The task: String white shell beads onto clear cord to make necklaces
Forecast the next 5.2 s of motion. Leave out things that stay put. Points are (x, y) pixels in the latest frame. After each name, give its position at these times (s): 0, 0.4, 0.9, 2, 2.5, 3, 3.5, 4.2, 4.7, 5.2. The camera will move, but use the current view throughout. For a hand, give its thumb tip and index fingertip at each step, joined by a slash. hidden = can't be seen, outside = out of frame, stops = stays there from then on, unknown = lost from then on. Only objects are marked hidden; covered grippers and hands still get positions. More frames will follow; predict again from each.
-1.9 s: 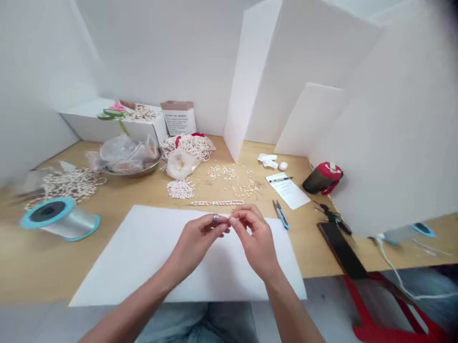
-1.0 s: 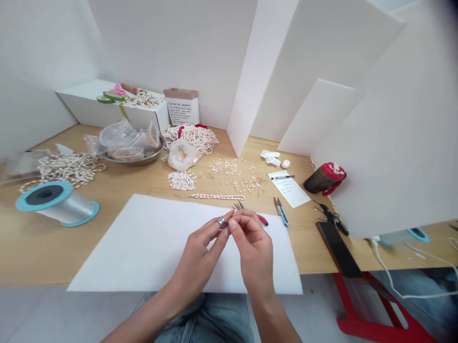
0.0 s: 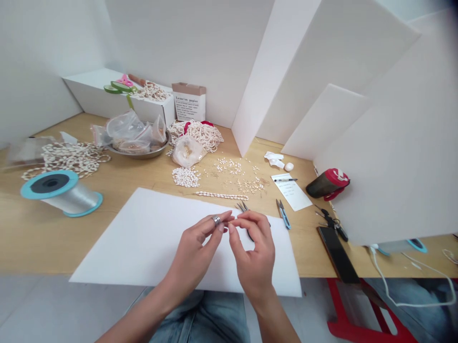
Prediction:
red and black needle-nose pliers: (246, 211) (246, 211) (246, 211) (246, 211) (246, 211) (246, 211) (248, 216) (234, 231) stops
left hand: (224, 227)/(230, 210) (227, 230)/(232, 209) (227, 228)/(239, 219) (221, 215)/(229, 209) (220, 217)/(230, 213) (218, 215)/(228, 214) (215, 214)/(224, 210) stops
right hand: (236, 227)/(232, 224) (235, 228)/(231, 227) (233, 225)/(228, 223) (227, 223)/(215, 213) (226, 225)/(214, 213) (225, 220)/(214, 212) (241, 225)/(255, 211) (238, 251)/(237, 224) (234, 250)/(231, 223) (234, 249)/(231, 223)

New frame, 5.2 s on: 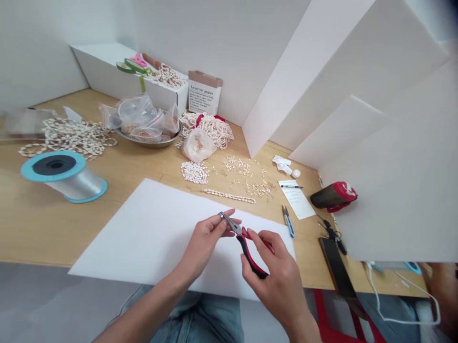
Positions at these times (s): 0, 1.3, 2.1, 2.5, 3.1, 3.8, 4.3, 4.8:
red and black needle-nose pliers: (244, 236) (245, 238) (261, 237) (246, 243) (244, 242) (244, 234) stops
left hand: (230, 218)/(236, 210) (234, 227)/(243, 231) (219, 248)/(219, 254) (198, 213)/(198, 215) (202, 206)/(200, 211) unknown
right hand: (248, 257)/(248, 230) (259, 257)/(252, 235) (263, 249)/(266, 232) (246, 252)/(251, 234) (246, 253)/(250, 235) (331, 261)/(345, 261) (330, 260)/(343, 260) (266, 281)/(264, 262)

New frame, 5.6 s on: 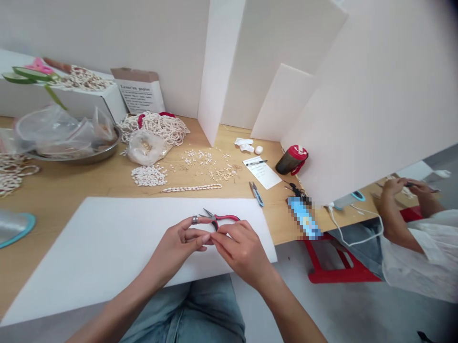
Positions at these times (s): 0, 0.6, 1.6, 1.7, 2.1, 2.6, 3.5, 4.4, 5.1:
red and black needle-nose pliers: (216, 219) (216, 219) (217, 222) (218, 222) (229, 232) (230, 236) (232, 236) (226, 235) (226, 237)
left hand: (211, 233)/(209, 221) (205, 231)/(206, 225) (192, 218)/(194, 219) (190, 219)/(192, 220) (184, 221)/(188, 224) (190, 225)/(193, 227) (197, 223)/(202, 222) (196, 226)/(205, 212) (195, 228)/(205, 214)
right hand: (218, 240)/(211, 238) (211, 225)/(206, 230) (208, 235)/(220, 211) (210, 235)/(219, 214) (229, 242)/(224, 223) (234, 247)/(226, 225) (238, 246)/(231, 227) (228, 247)/(220, 228) (228, 250)/(220, 231)

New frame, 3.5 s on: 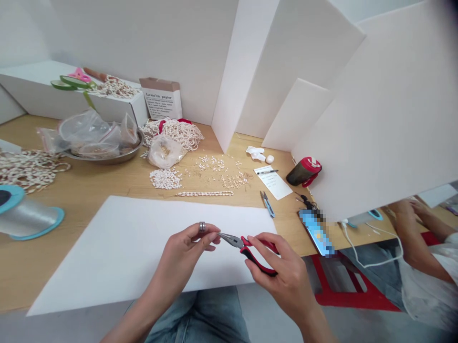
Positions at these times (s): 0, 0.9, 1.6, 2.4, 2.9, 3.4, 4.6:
left hand: (216, 231)/(220, 230) (214, 234)/(222, 221) (213, 236)/(223, 223) (216, 239)/(228, 233) (213, 239)/(225, 242) (215, 236)/(227, 237) (215, 234)/(225, 235)
right hand: (254, 259)/(249, 238) (244, 258)/(237, 238) (245, 261)/(238, 241) (252, 259)/(242, 242) (248, 265)/(240, 242) (246, 262)/(238, 238) (246, 260)/(240, 238)

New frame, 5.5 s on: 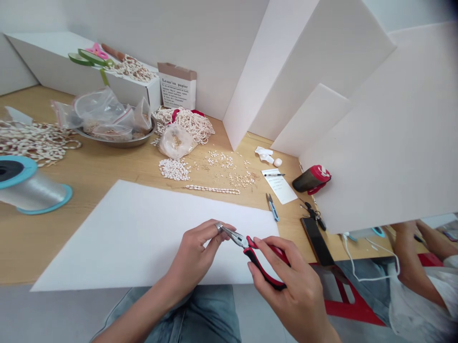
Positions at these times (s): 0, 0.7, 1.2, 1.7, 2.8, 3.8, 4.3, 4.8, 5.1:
red and black needle-nose pliers: (250, 248) (250, 249) (251, 251) (249, 244) (265, 222) (242, 195) (241, 194) (244, 194) (247, 201)
white shell bead strand: (213, 190) (213, 190) (213, 190) (213, 190) (213, 190) (207, 186) (205, 185) (222, 194) (222, 194)
left hand: (224, 233)/(236, 232) (224, 234)/(236, 233) (226, 238)/(238, 241) (226, 233)/(223, 243) (240, 191)/(241, 193) (238, 194)/(240, 193) (235, 192)/(233, 194) (237, 189)/(231, 196) (236, 184)/(233, 192)
right hand: (257, 263)/(255, 239) (257, 264)/(254, 242) (259, 265)/(257, 248) (255, 257)/(251, 239) (269, 224)/(262, 219) (246, 193)/(239, 190) (246, 193)/(239, 192) (249, 194)/(240, 192) (251, 202)/(245, 198)

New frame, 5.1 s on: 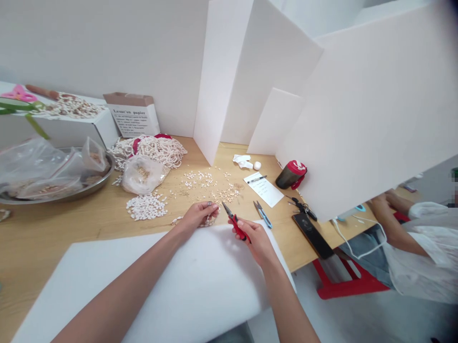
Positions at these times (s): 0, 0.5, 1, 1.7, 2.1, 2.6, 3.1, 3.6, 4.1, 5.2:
white shell bead strand: (205, 223) (203, 223) (203, 223) (204, 223) (201, 223) (203, 224) (204, 225) (201, 224) (181, 222) (181, 222)
left hand: (219, 205)/(218, 214) (218, 204)/(218, 210) (218, 204)/(218, 208) (219, 207)/(219, 208) (221, 207)/(222, 204) (218, 204)/(223, 205) (220, 208)/(221, 208) (223, 211)/(221, 210) (222, 211)/(221, 209) (221, 214)/(223, 212)
right hand: (238, 222)/(232, 218) (237, 225)/(230, 225) (235, 225)/(229, 223) (232, 229)/(229, 222) (232, 231)/(230, 223) (232, 233)/(230, 224) (233, 233)/(230, 225) (233, 233)/(230, 224) (234, 233)/(233, 222) (243, 236)/(240, 221)

